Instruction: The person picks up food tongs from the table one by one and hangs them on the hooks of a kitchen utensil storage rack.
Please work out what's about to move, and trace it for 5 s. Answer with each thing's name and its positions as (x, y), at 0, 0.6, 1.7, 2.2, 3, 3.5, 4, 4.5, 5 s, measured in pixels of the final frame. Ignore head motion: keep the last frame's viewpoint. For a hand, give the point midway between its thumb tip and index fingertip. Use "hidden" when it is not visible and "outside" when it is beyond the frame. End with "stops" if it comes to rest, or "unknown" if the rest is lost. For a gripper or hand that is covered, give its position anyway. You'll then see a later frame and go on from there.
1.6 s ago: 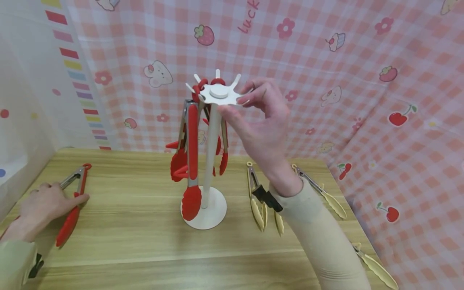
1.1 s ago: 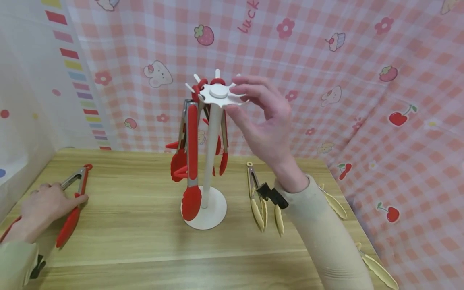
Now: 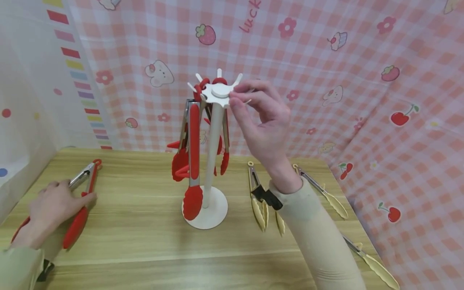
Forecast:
red silicone-tipped tongs: (78, 201) (92, 193) (121, 180) (127, 175) (141, 180) (146, 184) (152, 187) (157, 189) (172, 193)
left hand: (86, 191) (99, 177) (124, 165) (129, 162) (145, 167) (150, 172) (157, 176) (163, 178) (177, 184)

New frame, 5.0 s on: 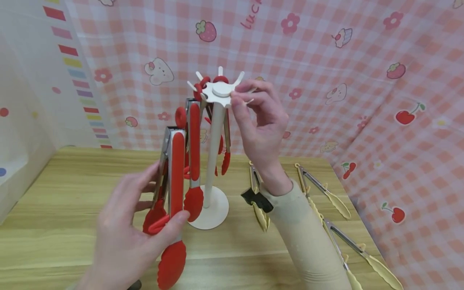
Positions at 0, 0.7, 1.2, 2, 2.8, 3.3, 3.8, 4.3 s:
red silicone-tipped tongs: (172, 195) (187, 188) (197, 189) (198, 176) (201, 170) (203, 168) (204, 166) (206, 164)
left hand: (177, 186) (191, 174) (201, 176) (201, 165) (202, 160) (204, 158) stops

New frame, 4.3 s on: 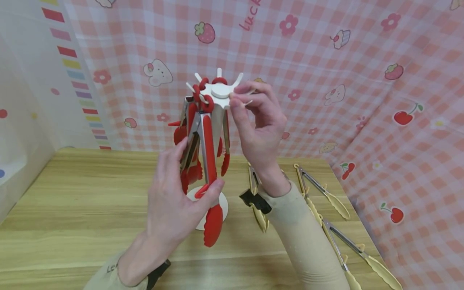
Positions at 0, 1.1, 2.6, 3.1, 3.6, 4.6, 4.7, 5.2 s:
red silicone-tipped tongs: (204, 165) (213, 158) stops
left hand: (206, 158) (210, 159) (203, 156) (194, 154) (185, 145) (193, 115) (193, 112) (200, 100)
right hand: (232, 100) (232, 101) (232, 101) (232, 101) (231, 101) (248, 109) (252, 111) (267, 127)

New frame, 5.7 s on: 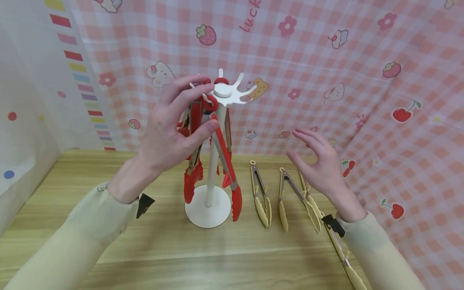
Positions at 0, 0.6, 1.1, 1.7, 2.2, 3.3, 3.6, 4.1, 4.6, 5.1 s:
yellow silicone-tipped tongs: (342, 252) (342, 252) (342, 252) (342, 252) (348, 246) (347, 247) (346, 247) (351, 244) (343, 221) (319, 202)
right hand: (287, 143) (297, 167) (304, 182) (314, 205) (321, 217) (326, 231) (326, 231) (329, 221) (330, 195) (312, 182)

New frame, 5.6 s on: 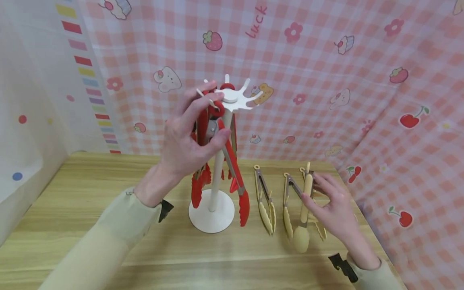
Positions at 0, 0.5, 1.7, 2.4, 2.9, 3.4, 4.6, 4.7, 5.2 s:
yellow silicone-tipped tongs: (308, 206) (292, 203) (277, 192) (272, 183) (271, 169) (269, 149) (268, 137) stops
right hand: (300, 184) (284, 178) (269, 166) (264, 157) (261, 145) (258, 126) (251, 109) stops

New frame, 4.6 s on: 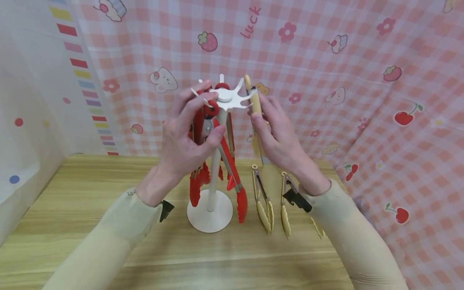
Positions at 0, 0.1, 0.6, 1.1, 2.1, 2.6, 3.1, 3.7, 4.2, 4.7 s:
yellow silicone-tipped tongs: (262, 135) (262, 135) (261, 135) (260, 134) (257, 137) (256, 138) (255, 138) (255, 142) (247, 144) (244, 146)
right hand: (246, 108) (245, 106) (244, 107) (244, 107) (242, 106) (240, 111) (240, 111) (238, 116) (236, 118) (234, 119)

